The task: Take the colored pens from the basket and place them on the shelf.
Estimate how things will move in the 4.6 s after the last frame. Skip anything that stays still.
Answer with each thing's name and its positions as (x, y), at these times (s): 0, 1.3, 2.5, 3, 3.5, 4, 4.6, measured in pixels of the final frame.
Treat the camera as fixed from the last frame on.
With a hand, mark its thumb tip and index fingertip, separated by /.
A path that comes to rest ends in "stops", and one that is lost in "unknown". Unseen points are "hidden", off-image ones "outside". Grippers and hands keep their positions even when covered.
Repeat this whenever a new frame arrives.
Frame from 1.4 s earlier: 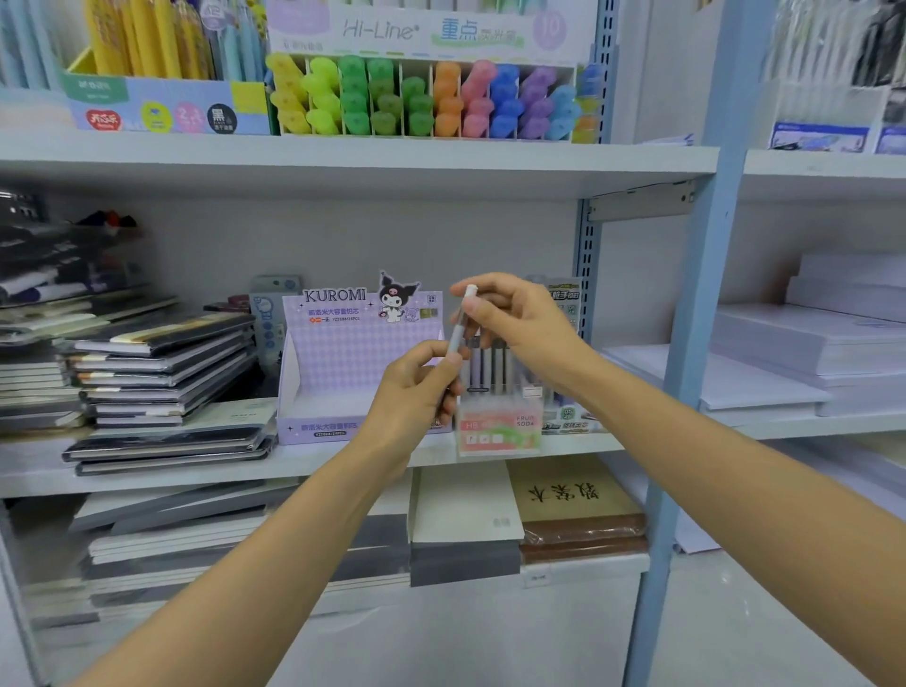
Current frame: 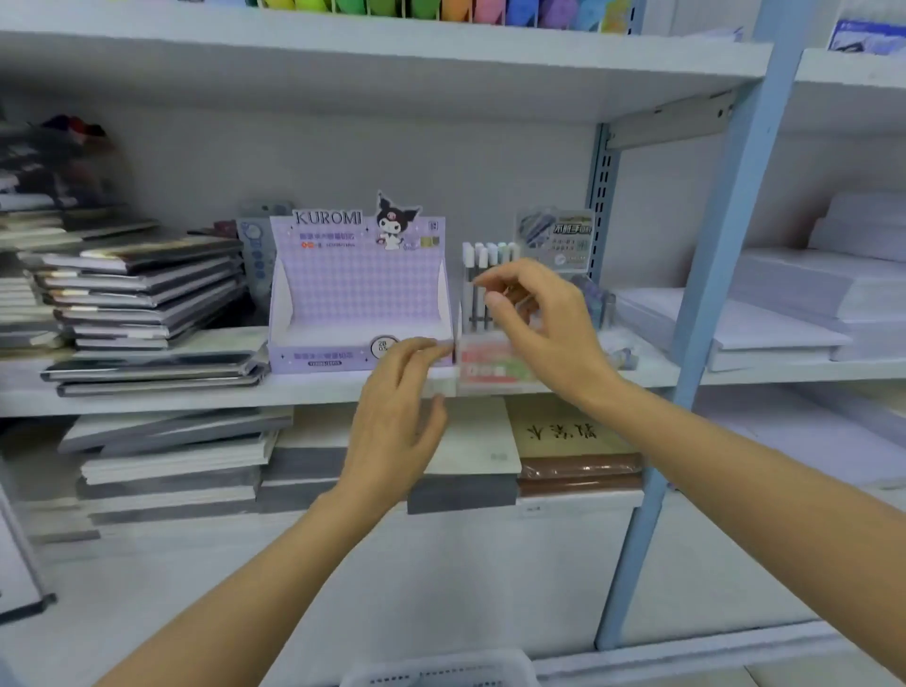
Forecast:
gray pen: hidden hidden outside (456, 628) (452, 575) (450, 545) (540, 239)
light blue pen: hidden (416, 678) outside (407, 676) (426, 603) (381, 478) (432, 255)
light blue pen: hidden hidden hidden hidden hidden (360, 507) (406, 332)
lavender pen: hidden hidden hidden (431, 672) (420, 612) (371, 480) (415, 258)
left hand: (438, 392)/(447, 343) outside outside (437, 680)/(433, 681) (432, 622)/(430, 653) (407, 492)/(395, 516) (438, 279)/(447, 295)
right hand: (493, 293)/(480, 283) (440, 671)/(441, 676) outside (422, 659)/(420, 670) (436, 595)/(430, 596) (433, 539)/(415, 553) (579, 216)/(559, 220)

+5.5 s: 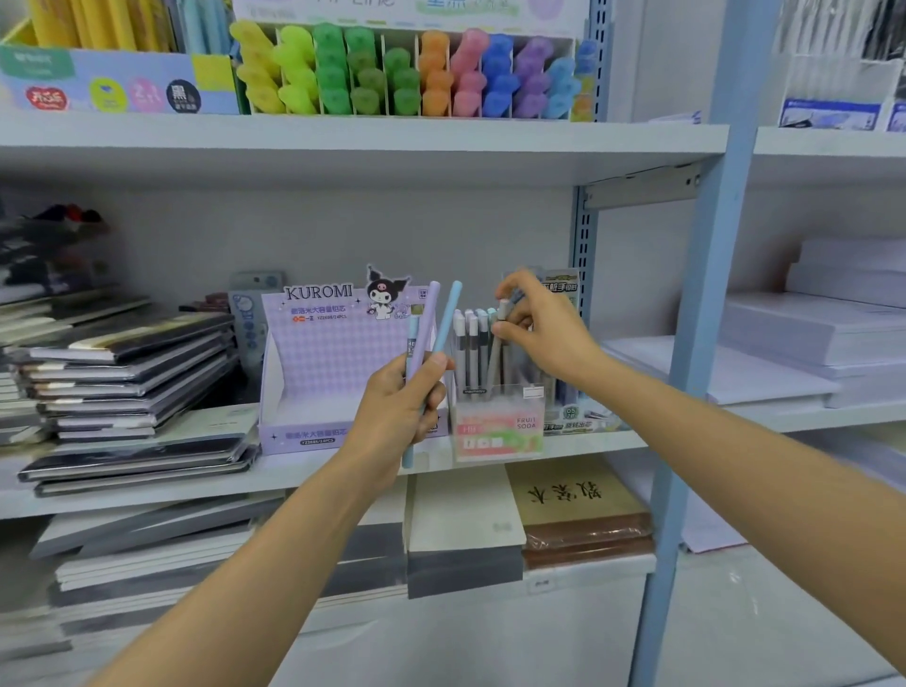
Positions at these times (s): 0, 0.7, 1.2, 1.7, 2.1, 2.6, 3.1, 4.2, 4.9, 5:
light blue pen: (442, 333) (471, 343) (452, 349) (506, 337) (516, 338) (505, 351) (499, 367) stops
light blue pen: (411, 390) (410, 407) (406, 413) (452, 388) (436, 375) (433, 367) (463, 369) (524, 357) (520, 373) (520, 373)
lavender pen: (422, 336) (424, 341) (362, 314) (444, 313) (426, 343) (427, 344) (452, 339) (446, 346) (459, 352) (465, 358)
left hand: (439, 353)/(452, 366) (444, 355)/(460, 376) (430, 330)/(425, 340) (468, 337)/(466, 351) (438, 365)/(464, 360) (436, 359)/(461, 363) (460, 365)/(486, 374) (443, 373)/(462, 371) (453, 379)/(471, 377) (459, 378)/(477, 380)
right hand: (492, 327)/(496, 309) (503, 294)/(499, 289) (484, 410)/(492, 406) (506, 281)/(503, 275) (529, 298)/(531, 296) (502, 315)/(508, 299) (479, 298)/(474, 292) (519, 309)/(515, 306) (512, 281)/(504, 266) (493, 300)/(480, 291)

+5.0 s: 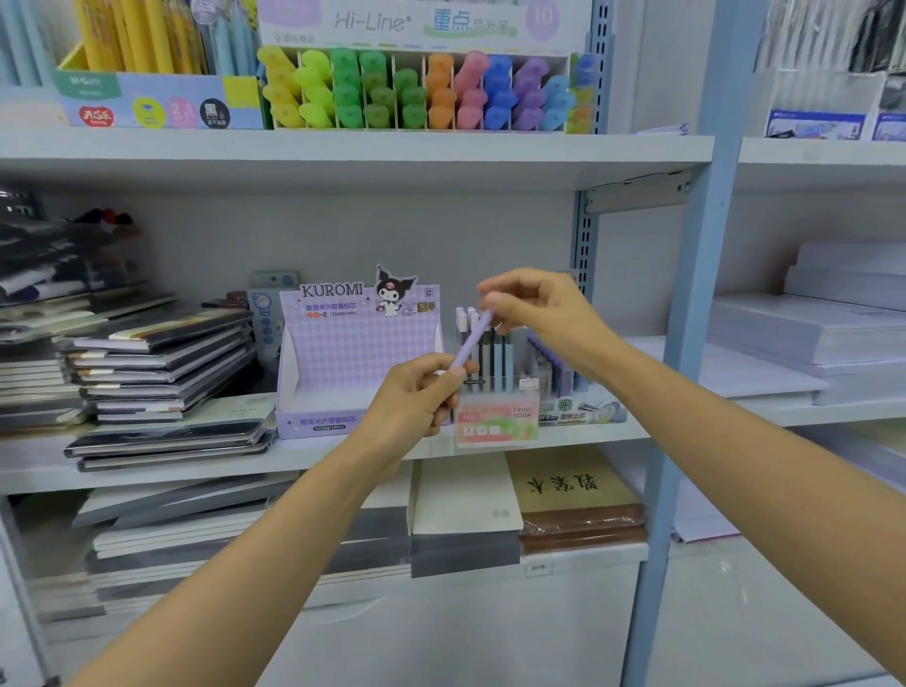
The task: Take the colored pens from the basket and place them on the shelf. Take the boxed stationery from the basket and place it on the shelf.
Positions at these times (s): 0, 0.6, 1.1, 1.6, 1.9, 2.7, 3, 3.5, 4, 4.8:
lavender pen: (466, 351) (446, 340) (497, 310) (480, 350) (469, 353) (457, 336) stops
clear pen holder with pink label: (497, 418) (497, 418) (497, 418) (497, 418) (497, 418) (484, 402) (494, 406) stops
left hand: (459, 368)/(475, 370) (428, 321)/(433, 316) (459, 408)/(456, 354) (452, 445)/(453, 364) (452, 446)/(449, 365) (433, 441)/(433, 395) (387, 530)/(395, 496) outside outside outside
right hand: (491, 297)/(479, 289) (485, 337)/(476, 332) (524, 260)/(517, 266) (480, 317)/(478, 324) (460, 331)/(465, 326) (477, 412)/(478, 370) (435, 504)/(431, 478) outside outside outside

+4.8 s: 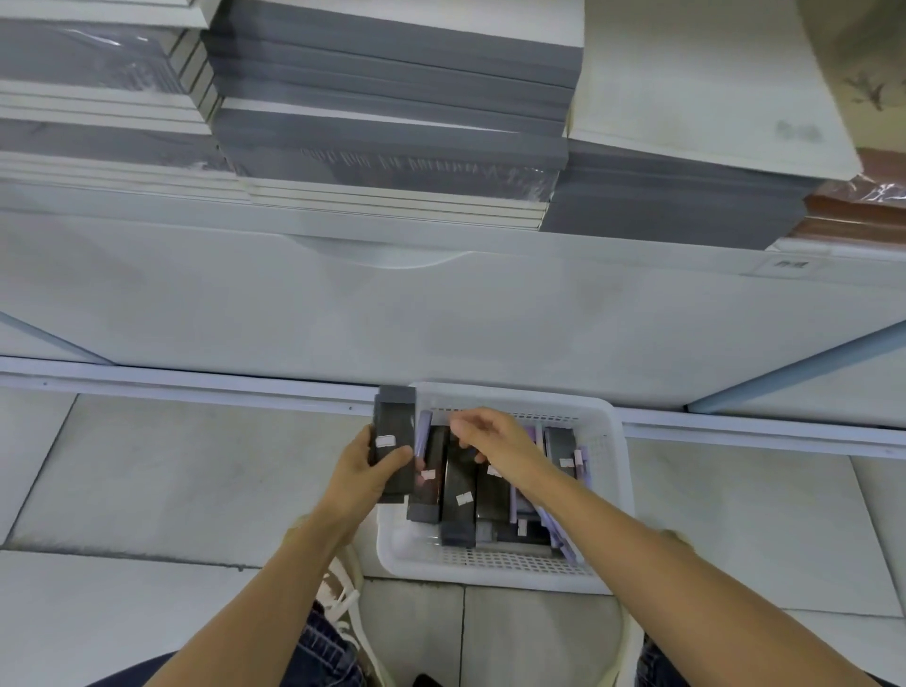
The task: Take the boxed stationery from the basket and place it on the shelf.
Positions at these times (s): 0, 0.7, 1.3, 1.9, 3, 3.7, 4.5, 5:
short purple tube: (422, 438) (417, 449) (459, 396) hidden hidden hidden hidden hidden
dark box with brown artwork: (394, 441) (371, 454) (403, 404) hidden hidden hidden hidden hidden
dark box with orange artwork: hidden hidden (375, 381) outside hidden hidden hidden hidden
left hand: (409, 446)/(406, 434) (388, 448)/(380, 450) (437, 393)/(427, 385) outside unknown
right hand: (449, 428)/(444, 417) (412, 438)/(426, 425) (467, 392)/(440, 382) unknown

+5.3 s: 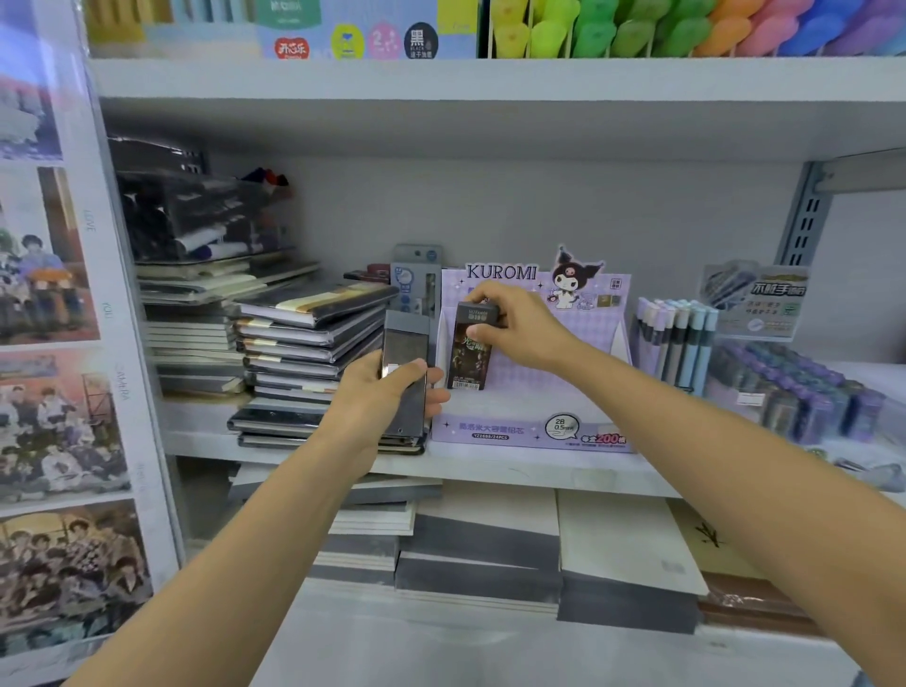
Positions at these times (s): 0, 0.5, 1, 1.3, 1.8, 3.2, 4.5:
dark box with brown artwork: (473, 346) (470, 352) (487, 371) (487, 371) (487, 371) hidden hidden
dark box with orange artwork: (405, 374) (404, 376) (468, 352) (465, 353) (479, 344) (471, 361) (471, 361)
left hand: (419, 359)/(423, 358) (419, 360)/(424, 357) (479, 358)/(484, 344) (481, 384)/(455, 333) (443, 468)/(444, 415) (444, 468)/(445, 404) outside
right hand: (469, 331)/(468, 314) (471, 334)/(469, 312) (451, 302)/(473, 309) (477, 325)/(479, 301) (493, 321)/(485, 302) (482, 349)/(475, 306) outside

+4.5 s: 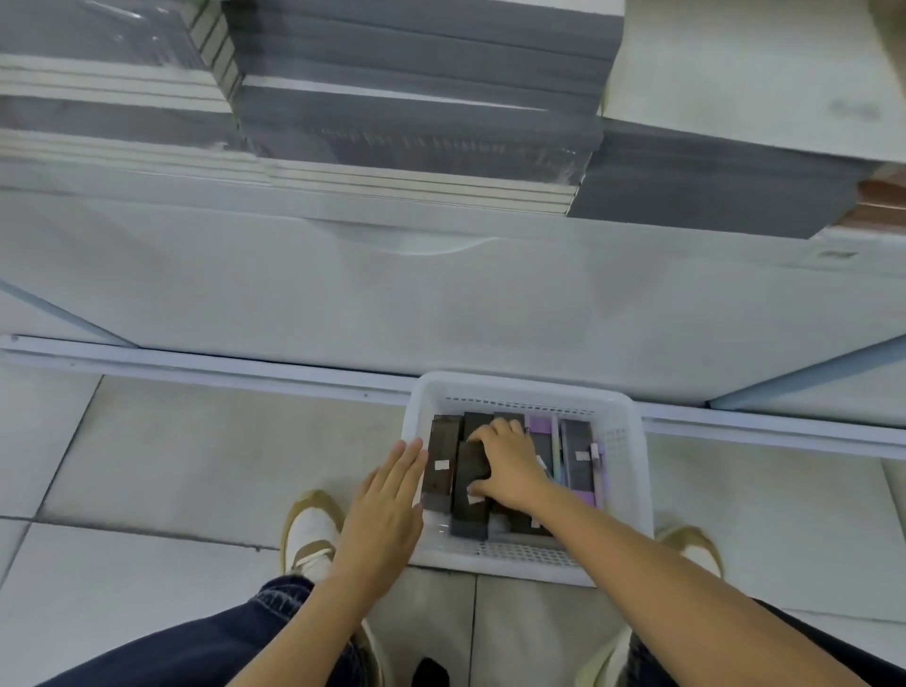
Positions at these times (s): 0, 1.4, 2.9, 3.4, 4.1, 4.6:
dark box with holographic purple artwork: hidden (385, 453) (178, 110) hidden hidden hidden
dark box with price sticker: (474, 475) (366, 446) hidden hidden hidden hidden
left hand: (416, 510)/(422, 453) (402, 452)/(405, 451) unknown
right hand: (464, 483)/(470, 431) (440, 460)/(453, 450) unknown

